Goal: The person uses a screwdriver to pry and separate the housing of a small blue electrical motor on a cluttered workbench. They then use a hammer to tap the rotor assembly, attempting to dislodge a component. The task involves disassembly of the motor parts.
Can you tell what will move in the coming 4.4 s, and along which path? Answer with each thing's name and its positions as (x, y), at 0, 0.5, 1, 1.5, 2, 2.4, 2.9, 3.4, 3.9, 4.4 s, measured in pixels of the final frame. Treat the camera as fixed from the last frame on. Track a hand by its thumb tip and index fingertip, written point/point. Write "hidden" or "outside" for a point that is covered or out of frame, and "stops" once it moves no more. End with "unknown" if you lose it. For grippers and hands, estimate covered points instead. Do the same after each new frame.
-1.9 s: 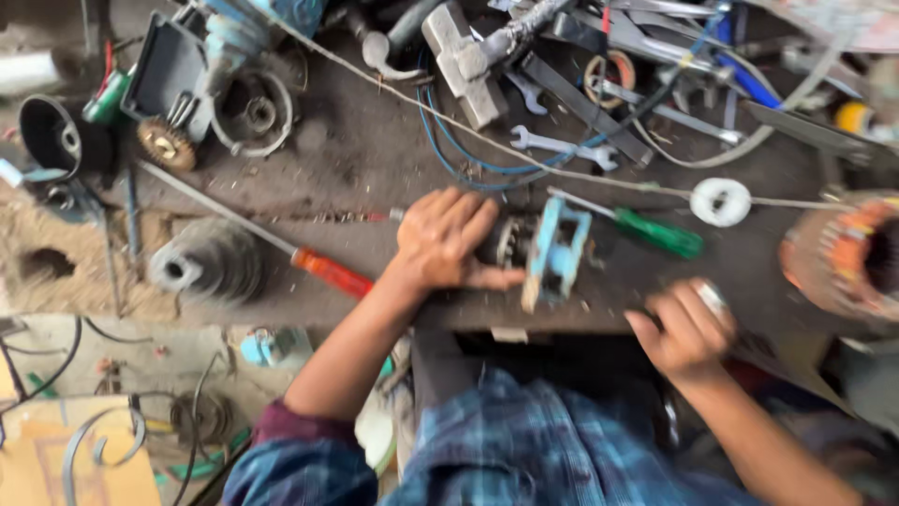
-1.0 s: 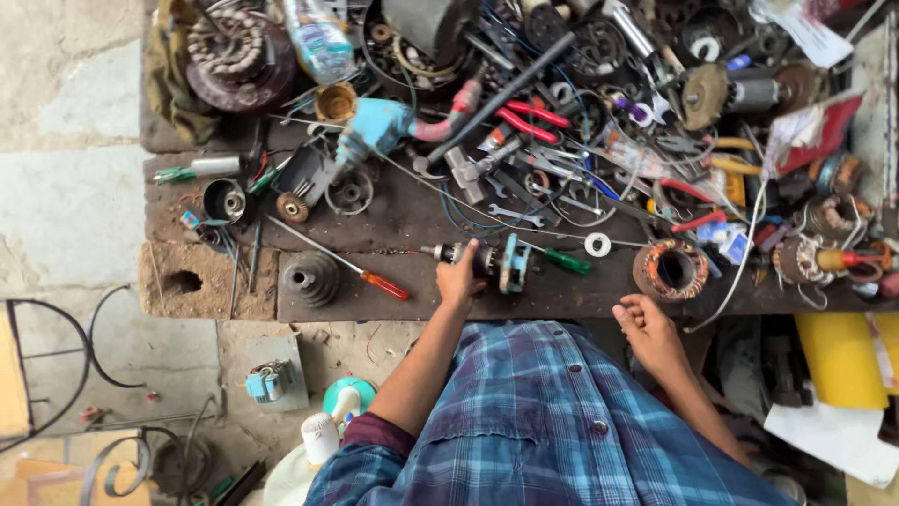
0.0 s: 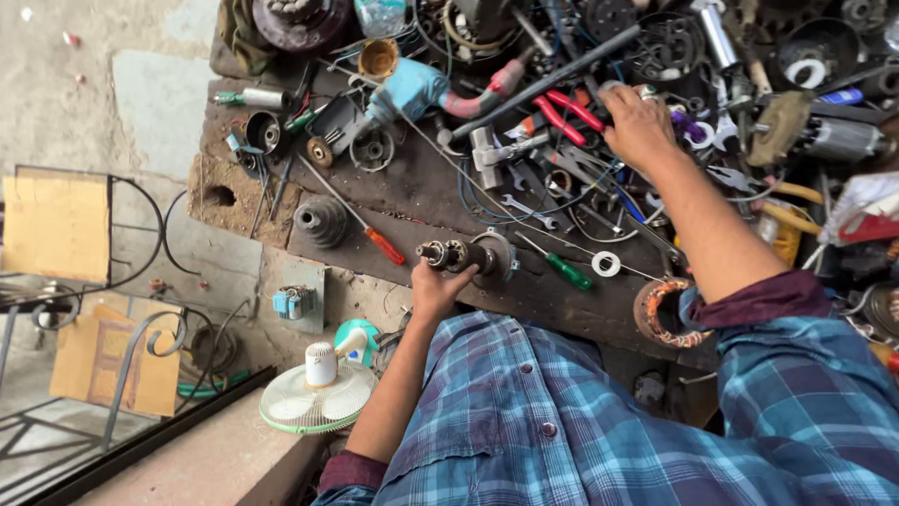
motor rotor with blue end housing: (469, 257) (459, 249) (437, 240) (433, 243) (434, 239) (431, 242) (440, 234) (427, 194) (426, 201) (420, 194)
small sledge hammer with black grip: (520, 148) (518, 162) (527, 217) (578, 213) (607, 323) (625, 291) (513, 273) (505, 262) (513, 292) (525, 261)
left hand: (475, 269)/(454, 252) (466, 259)/(444, 237) (442, 258)/(421, 233) (440, 258)/(421, 233) (441, 251)/(422, 228) (430, 239)/(446, 229) (442, 218)/(456, 223) (462, 212)/(458, 194) (426, 182)/(443, 189) (415, 167)/(436, 174)
right hand: (606, 133)/(605, 97) (564, 181)/(596, 168) (540, 252)/(550, 269) (591, 250)/(600, 261) (626, 339)/(622, 356) (597, 335)/(614, 329) (521, 298)/(528, 306) (511, 281)/(518, 289) (493, 288)/(513, 294) (520, 281)/(521, 300)

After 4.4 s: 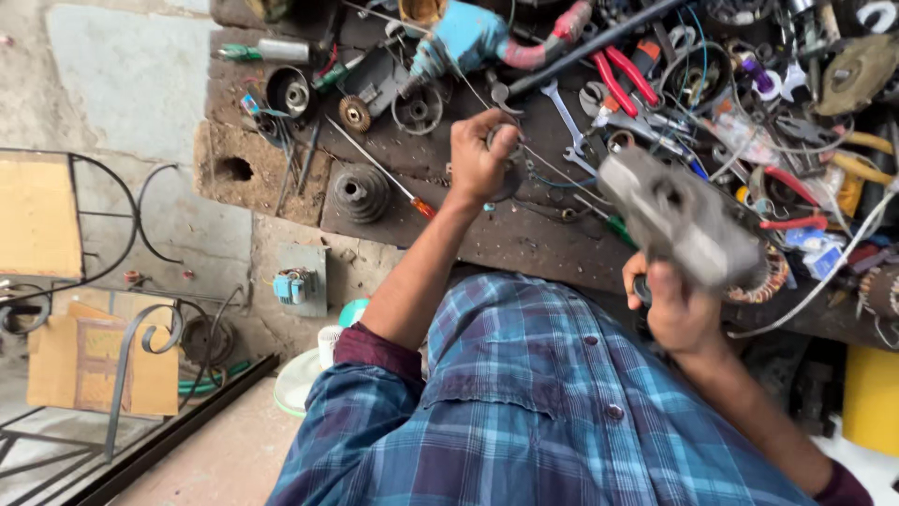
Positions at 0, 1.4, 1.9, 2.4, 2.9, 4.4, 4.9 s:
motor rotor with blue end housing: (503, 157) (490, 157) (496, 140) (491, 149) (472, 175) (471, 189) (477, 203)
small sledge hammer with black grip: (674, 232) (580, 222) (629, 251) (672, 214) (613, 241) (592, 274) (622, 280)
left hand: (508, 125)/(514, 134) (478, 140)/(503, 139) (471, 116)/(502, 117) (429, 101)/(483, 116) (424, 115)/(456, 139) (484, 185)/(465, 164) (481, 195)/(476, 182)
right hand: (642, 253)/(626, 273) (591, 236)/(597, 238) (603, 243)/(598, 245) (653, 255)/(640, 266) (605, 255)/(615, 284) (584, 284)/(600, 307) (608, 290)/(618, 320)

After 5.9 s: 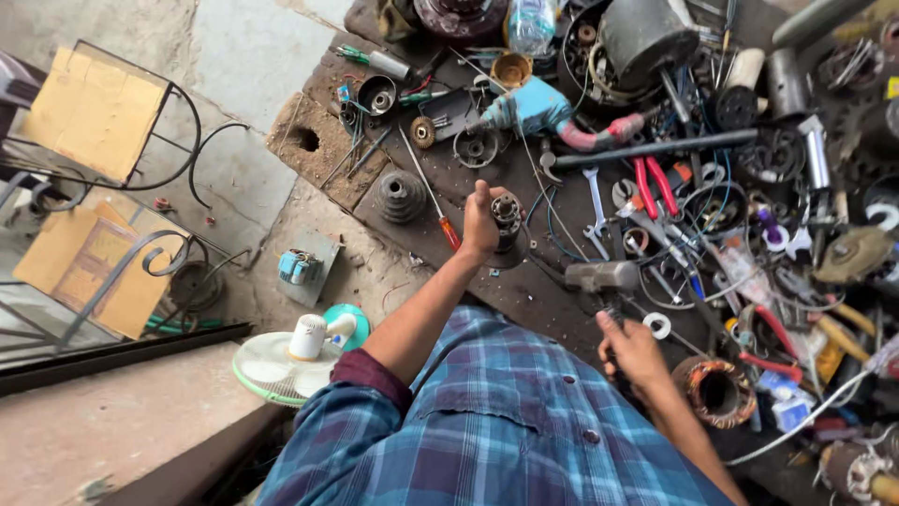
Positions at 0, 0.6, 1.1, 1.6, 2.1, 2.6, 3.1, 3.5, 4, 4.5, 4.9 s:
motor rotor with blue end housing: (506, 224) (511, 201) (551, 201) (540, 209) (538, 240) (554, 230) (543, 209) (539, 222) (524, 239) (524, 235) (525, 228)
small sledge hammer with black grip: (610, 302) (619, 267) (625, 277) (728, 326) (647, 278) (631, 295) (742, 301) (652, 277) (641, 309) (630, 320) (593, 332)
left hand: (480, 181)/(520, 208) (540, 181)/(543, 191) (558, 185)/(567, 201) (513, 148)/(548, 189) (519, 170)/(542, 215) (537, 166)/(561, 213) (512, 138)/(552, 188) (523, 161)/(549, 203) (538, 200)/(540, 226) (497, 173)/(524, 208) (504, 179)/(531, 204)
right hand: (607, 314)/(612, 346) (613, 269)/(612, 305) (621, 287)/(619, 315) (675, 324)/(657, 316) (644, 289)/(633, 322) (632, 310)/(628, 339) (697, 322)/(669, 327) (649, 304)/(634, 338) (636, 311)/(622, 341) (622, 331)/(616, 360) (582, 338)/(589, 367)

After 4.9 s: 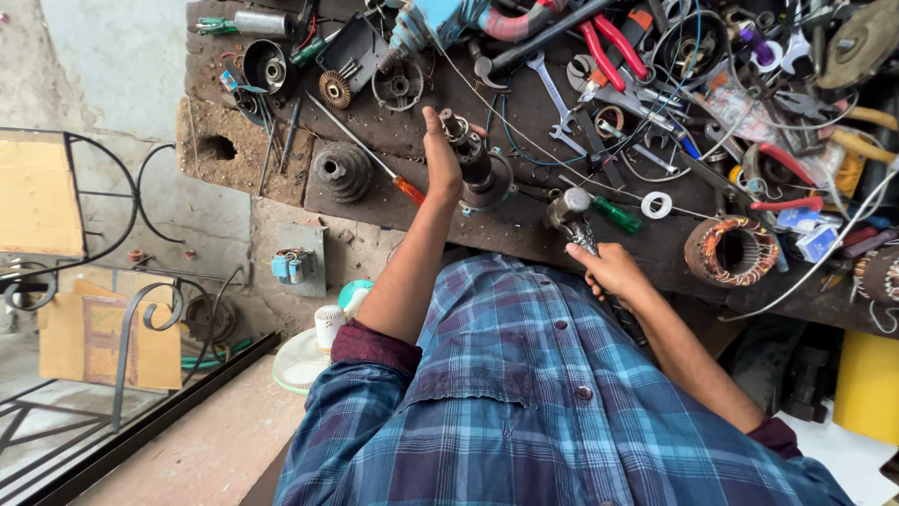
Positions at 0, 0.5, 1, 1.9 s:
motor rotor with blue end housing: (471, 157) (453, 158) (468, 161) (425, 131)
small sledge hammer with black grip: (582, 236) (592, 236) (607, 254) (586, 269)
left hand: (425, 112)/(467, 128) (456, 125)/(442, 128) (470, 119)/(448, 124) (422, 91)/(413, 79)
right hand: (573, 246)/(589, 272) (588, 235)/(599, 264) (604, 244)/(611, 277) (589, 262)/(579, 296)

